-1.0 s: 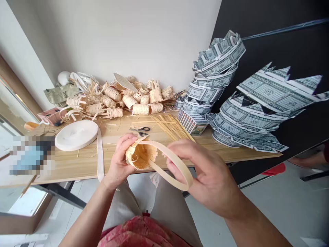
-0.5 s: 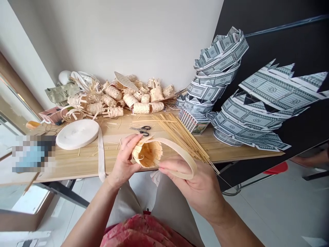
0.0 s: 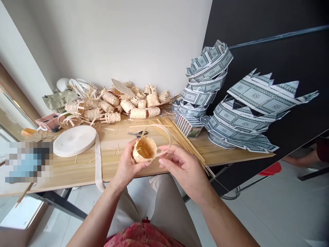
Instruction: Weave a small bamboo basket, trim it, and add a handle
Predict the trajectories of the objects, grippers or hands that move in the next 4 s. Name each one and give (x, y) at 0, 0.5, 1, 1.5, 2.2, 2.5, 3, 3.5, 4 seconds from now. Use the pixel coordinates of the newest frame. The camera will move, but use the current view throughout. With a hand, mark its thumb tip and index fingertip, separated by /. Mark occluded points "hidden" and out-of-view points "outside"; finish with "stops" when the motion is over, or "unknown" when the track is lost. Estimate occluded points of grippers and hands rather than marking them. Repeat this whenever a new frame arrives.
small woven bamboo basket with handle: (144, 150) (144, 143) (160, 120) (151, 109) (133, 118) (126, 118) stops
left hand: (150, 162)/(139, 141) (151, 148)/(144, 135) (130, 136)/(131, 130) (117, 134)/(124, 133) (116, 136)/(121, 136) (116, 137)/(121, 137) (114, 136)/(119, 137) (114, 136)/(118, 137) (112, 133)/(118, 134)
right hand: (160, 160)/(158, 155) (153, 131)/(151, 128) (165, 88)/(164, 89) (150, 84)/(150, 86) (131, 103)/(132, 105) (127, 106)/(129, 107) (150, 132)/(146, 134) (157, 147)/(151, 148) (157, 143)/(153, 147)

